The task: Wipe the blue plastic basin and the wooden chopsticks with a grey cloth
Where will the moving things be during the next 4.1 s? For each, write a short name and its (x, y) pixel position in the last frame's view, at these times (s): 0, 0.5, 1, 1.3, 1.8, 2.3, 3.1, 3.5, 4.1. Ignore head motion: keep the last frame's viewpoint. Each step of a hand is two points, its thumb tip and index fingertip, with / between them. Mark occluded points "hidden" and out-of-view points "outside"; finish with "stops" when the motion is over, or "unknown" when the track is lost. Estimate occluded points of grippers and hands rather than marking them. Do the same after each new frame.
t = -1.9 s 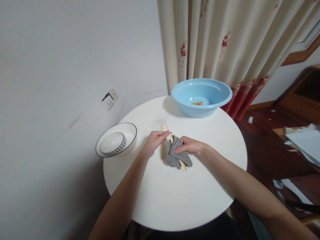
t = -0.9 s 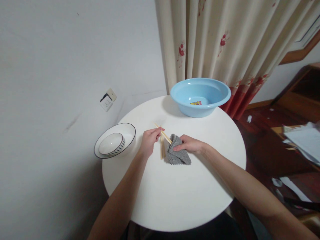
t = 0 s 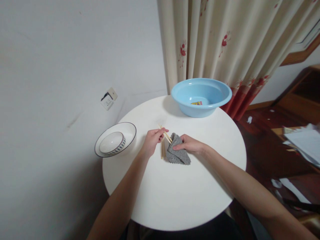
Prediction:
pair of wooden chopsticks: (170, 141) (173, 143) (165, 137) (165, 137) (170, 141) (172, 143) (171, 143) (171, 143) (175, 147)
left hand: (166, 128)/(168, 131) (167, 127)/(168, 131) (160, 126)/(159, 126) (161, 127)/(159, 127) (165, 130)/(164, 129) (166, 128)/(168, 131) (166, 128)/(167, 131) (165, 128)/(166, 130) (170, 130)/(170, 134)

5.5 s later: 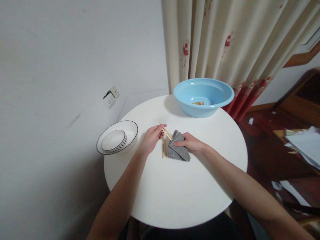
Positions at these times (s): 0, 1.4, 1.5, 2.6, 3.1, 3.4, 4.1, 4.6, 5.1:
pair of wooden chopsticks: (173, 140) (172, 141) (172, 141) (174, 142) (181, 151) (181, 150) (171, 140) stops
left hand: (164, 125)/(166, 127) (163, 125)/(164, 127) (163, 125)/(163, 127) (166, 127)/(166, 127) (175, 133)/(175, 131) (174, 131)/(173, 132) (160, 123)/(158, 124) (162, 124)/(161, 125) (165, 126)/(162, 129)

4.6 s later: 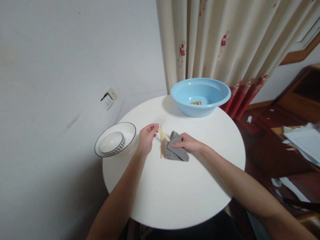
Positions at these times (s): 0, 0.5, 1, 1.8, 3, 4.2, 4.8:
grey cloth: (175, 148) (176, 148) (176, 147) (175, 145) (176, 146) (183, 130) (190, 124)
pair of wooden chopsticks: (170, 141) (170, 141) (172, 141) (177, 147) (173, 142) (183, 131) (181, 138)
left hand: (160, 125)/(159, 126) (163, 126)/(161, 130) (164, 127)/(164, 128) (171, 132)/(169, 134) (164, 126)/(163, 130) (181, 147)/(178, 151) (177, 149)/(175, 153)
right hand: (171, 147)/(171, 146) (171, 146)/(170, 146) (171, 145)/(171, 145) (170, 143)/(171, 143) (171, 144)/(171, 144) (184, 123)/(184, 124) (193, 119)/(194, 119)

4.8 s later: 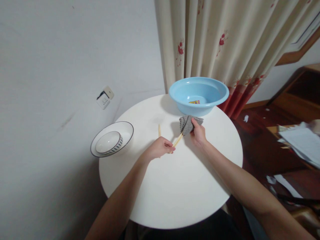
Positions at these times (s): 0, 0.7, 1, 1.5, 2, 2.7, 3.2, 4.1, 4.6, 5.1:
grey cloth: (189, 124) (192, 123) (186, 125) (188, 123) (181, 128) (184, 125) (184, 126) (181, 128) (188, 123) (189, 123)
pair of wooden chopsticks: (179, 137) (183, 136) (182, 133) (182, 134) (181, 129) (182, 126) (182, 125) (182, 124) stops
left hand: (176, 149)/(173, 153) (178, 149)/(173, 153) (178, 147)/(173, 151) (179, 146)/(174, 150) (177, 140)/(176, 143) (176, 137)/(175, 139) (173, 134)/(173, 136) (171, 132)/(172, 136) stops
right hand: (192, 118)/(192, 118) (195, 117)/(196, 117) (188, 120)/(188, 120) (191, 117)/(192, 117) (182, 122)/(182, 122) (187, 119)/(187, 119) (187, 120)/(186, 119) (183, 121)/(182, 122) (191, 117)/(191, 116) (192, 117)/(191, 117)

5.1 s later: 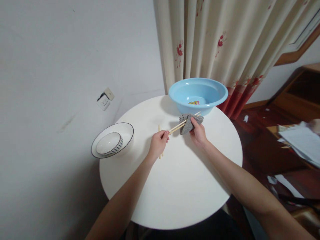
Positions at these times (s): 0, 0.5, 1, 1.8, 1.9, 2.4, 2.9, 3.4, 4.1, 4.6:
grey cloth: (189, 123) (179, 130) (183, 128) (181, 130) (181, 129) (185, 126) (179, 130) (196, 120) (183, 126) (191, 121)
left hand: (169, 131)/(170, 138) (170, 132)/(171, 138) (170, 131)/(170, 139) (173, 134)/(174, 135) (172, 133)/(173, 136) (172, 133)/(173, 138) (174, 135)/(174, 142) (172, 139)/(172, 144) stops
right hand: (191, 118)/(191, 117) (180, 124)/(180, 126) (184, 121)/(184, 122) (182, 123)/(182, 124) (182, 123)/(182, 124) (186, 119)/(187, 120) (180, 125)/(180, 126) (198, 114)/(199, 113) (185, 120)/(185, 120) (194, 114)/(194, 114)

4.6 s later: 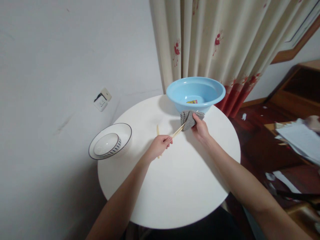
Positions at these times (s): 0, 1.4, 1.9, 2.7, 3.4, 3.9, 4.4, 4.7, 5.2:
grey cloth: (190, 120) (189, 120) (176, 130) (186, 123) (184, 124) (183, 124) (181, 126) (182, 126) (178, 130)
pair of wooden chopsticks: (181, 127) (182, 126) (180, 124) (175, 131) (178, 127) (178, 124) (176, 123) (179, 124) (179, 124)
left hand: (172, 138)/(172, 145) (173, 135)/(174, 142) (173, 133)/(171, 143) (165, 142)/(161, 148) (169, 137)/(167, 140) (166, 132)/(167, 134) (164, 129)/(163, 137) (169, 133)/(169, 139) (170, 135)/(168, 143)
right hand: (192, 113)/(193, 113) (191, 114)/(192, 114) (176, 125)/(176, 127) (188, 117)/(189, 117) (186, 118)/(185, 117) (185, 118)/(185, 118) (182, 120)/(182, 120) (183, 119)/(183, 119) (178, 124)/(178, 125)

